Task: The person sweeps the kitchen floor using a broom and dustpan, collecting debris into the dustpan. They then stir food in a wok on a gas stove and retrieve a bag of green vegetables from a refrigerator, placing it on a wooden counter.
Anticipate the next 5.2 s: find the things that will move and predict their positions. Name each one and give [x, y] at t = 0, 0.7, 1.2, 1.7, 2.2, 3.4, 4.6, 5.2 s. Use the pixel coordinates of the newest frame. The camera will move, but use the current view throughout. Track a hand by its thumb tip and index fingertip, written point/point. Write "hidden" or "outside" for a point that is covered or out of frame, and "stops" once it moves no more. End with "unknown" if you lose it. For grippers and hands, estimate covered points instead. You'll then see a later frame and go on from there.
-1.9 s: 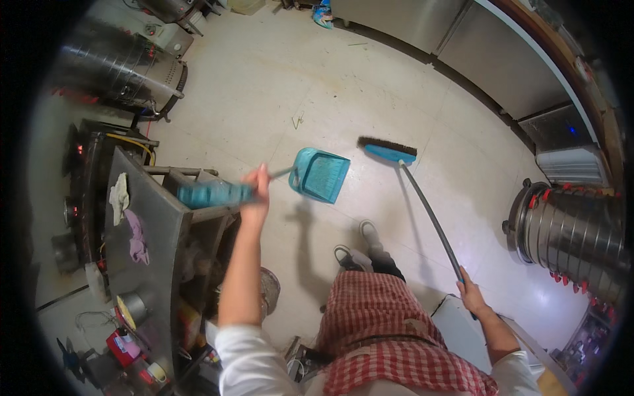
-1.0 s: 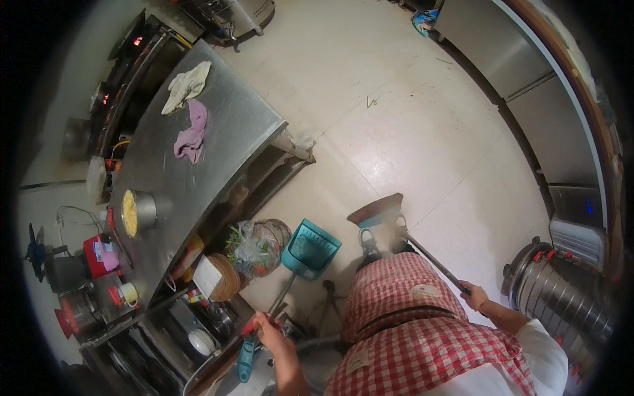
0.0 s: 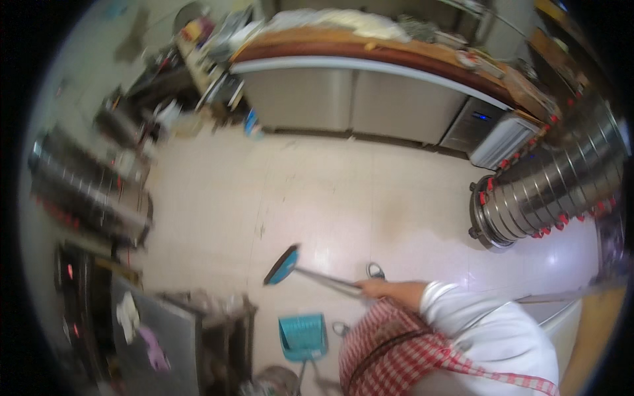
blue broom with gray handle: [284, 266] [364, 212] [339, 167] [293, 143] [384, 137] [265, 125] [276, 144] [229, 120]
teal long-handled dustpan: [303, 337] [326, 280] [322, 244] [312, 211] [340, 209] [321, 212] [302, 179] [243, 168]
left hand: outside [278, 365]/[288, 363] [273, 310]/[283, 309] [289, 284]/[297, 286] [327, 284]/[337, 281] [321, 281]/[333, 275] [319, 215]/[328, 212] [242, 201]/[249, 200]
right hand: [362, 294]/[352, 284] [446, 230]/[439, 227] [443, 173]/[435, 168] [371, 147]/[362, 145] [459, 131]/[453, 128] [323, 104]/[318, 105] [345, 111]/[338, 114] [286, 102]/[287, 106]

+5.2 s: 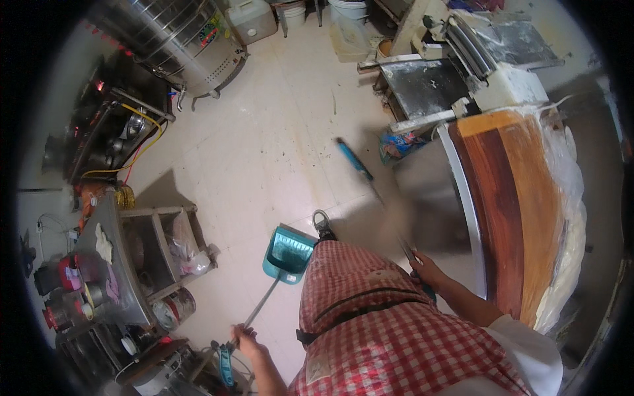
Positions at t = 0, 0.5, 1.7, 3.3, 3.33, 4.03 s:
blue broom with gray handle: [354, 159] [281, 129] [355, 67] outside outside [240, 37]
teal long-handled dustpan: [288, 254] [262, 197] [285, 158] [252, 82] [253, 81] [276, 88]
left hand: [234, 326]/[241, 328] [203, 266]/[210, 268] [204, 230]/[214, 237] [197, 126]/[203, 133] [197, 124]/[204, 131] [243, 133]/[257, 130]
right hand: [409, 260]/[410, 251] [335, 199]/[343, 192] [361, 128]/[366, 124] [329, 14]/[330, 15] [331, 17]/[332, 17] [309, 16]/[307, 23]

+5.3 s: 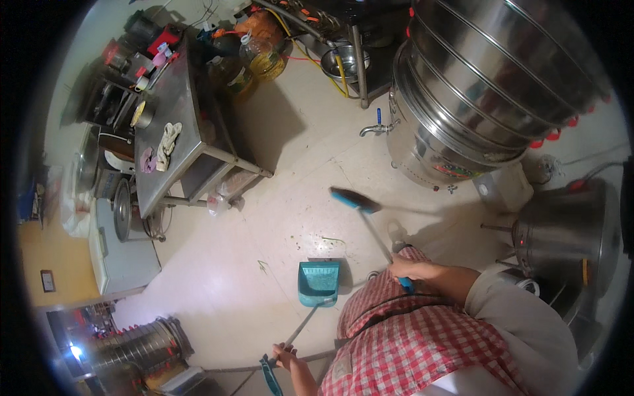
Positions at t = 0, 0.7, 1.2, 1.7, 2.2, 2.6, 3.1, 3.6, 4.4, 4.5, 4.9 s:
blue broom with gray handle: [353, 202] [331, 179] [266, 93] [297, 74] [257, 148] [287, 75] [264, 190] [290, 143] [280, 138] [287, 123] [285, 186]
teal long-handled dustpan: [318, 283] [326, 254] [289, 222] [285, 202] [300, 205] [306, 234] [308, 249] [304, 249] [346, 267] [346, 269] [357, 276]
left hand: [273, 346]/[281, 347] [283, 338]/[293, 336] [260, 303]/[271, 304] [258, 288]/[274, 288] [280, 302]/[290, 297] [300, 324]/[309, 320] [305, 330]/[314, 327] [317, 331]/[326, 327] [363, 356]/[372, 349] [370, 357]/[377, 351] [390, 362]/[395, 357]
right hand: [393, 262]/[394, 249] [397, 216]/[393, 203] [332, 110]/[329, 104] [348, 102]/[349, 94] [346, 130]/[343, 126] [325, 96]/[327, 91] [342, 176]/[339, 171] [362, 122]/[352, 118] [350, 114]/[345, 111] [351, 117]/[345, 114] [364, 172]/[355, 165]

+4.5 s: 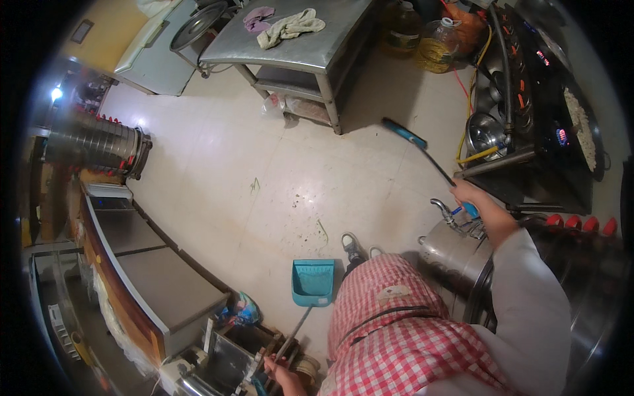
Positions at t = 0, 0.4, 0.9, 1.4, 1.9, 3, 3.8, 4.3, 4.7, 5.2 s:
blue broom with gray handle: [405, 134] [346, 179] [383, 206] [396, 190] [395, 152] [317, 272] [261, 271] [358, 265] [296, 212] [344, 210]
teal long-handled dustpan: [313, 282] [314, 294] [317, 305] [311, 316] [322, 314] [294, 337] [305, 350] [293, 336] [304, 324] [307, 303]
left hand: [263, 355]/[272, 356] [271, 370]/[277, 370] [275, 376]/[281, 375] [278, 379]/[285, 378] [281, 380]/[289, 380] outside outside [290, 395]/[296, 394] [280, 385]/[287, 386] [287, 380]/[294, 379]
right hand: [448, 197]/[447, 187] [406, 248]/[407, 232] [406, 286]/[412, 269] [434, 271]/[437, 256] [424, 217]/[426, 210] [416, 302]/[408, 289] [346, 306]/[338, 295] [446, 315]/[443, 301] [414, 245]/[405, 232] [448, 231]/[440, 220]

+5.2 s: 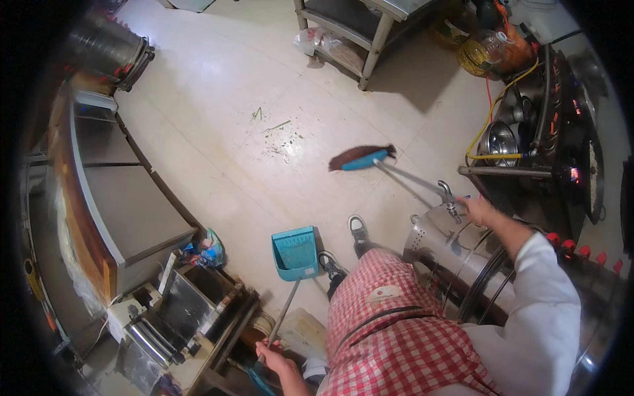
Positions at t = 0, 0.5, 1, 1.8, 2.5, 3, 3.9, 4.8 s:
blue broom with gray handle: [363, 159] [342, 123] [395, 174] [336, 161] [326, 87] [235, 70] [251, 84] [197, 137]
teal long-handled dustpan: [295, 253] [299, 244] [277, 229] [250, 200] [256, 208] [258, 182] [258, 177] [240, 197]
left hand: [258, 343]/[267, 343] [239, 336]/[248, 336] [209, 302]/[217, 304] [189, 266]/[197, 269] [210, 284]/[219, 287] [226, 258]/[235, 259] [238, 256]/[246, 256] [242, 268]/[252, 266]
right hand: [464, 211]/[457, 199] [432, 231]/[432, 213] [392, 253]/[392, 251] [334, 243]/[335, 245] [336, 160]/[340, 152] [307, 96]/[304, 93] [362, 113]/[357, 103] [282, 110]/[277, 106]

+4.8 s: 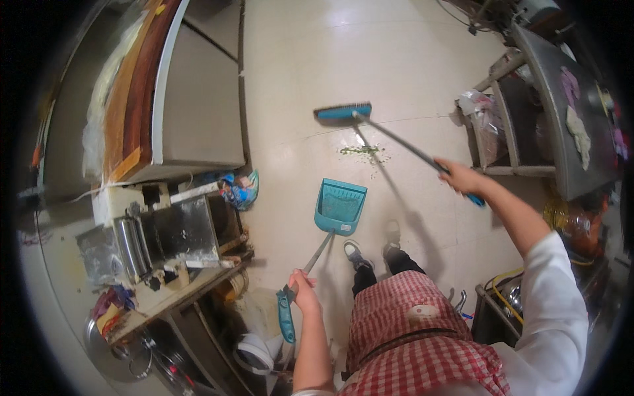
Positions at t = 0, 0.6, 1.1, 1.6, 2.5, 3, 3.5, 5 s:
blue broom with gray handle: [344, 113] [349, 143] [391, 129] [402, 144] [399, 165] [367, 133] [353, 158] [332, 122]
teal long-handled dustpan: [340, 207] [331, 211] [338, 184] [341, 194] [329, 221] [316, 217] [316, 213] [311, 240]
left hand: [296, 271]/[305, 276] [295, 272]/[305, 276] [297, 215]/[302, 228] [296, 218]/[296, 232] [278, 265]/[282, 274] [268, 279]/[274, 284] [261, 269]/[266, 275] [265, 301]/[270, 305]
right hand: [441, 179]/[437, 165] [466, 176]/[453, 161] [453, 222]/[452, 202] [473, 249]/[475, 234] [444, 278]/[450, 277] [467, 229]/[472, 231] [429, 267]/[432, 260] [407, 207]/[408, 204]

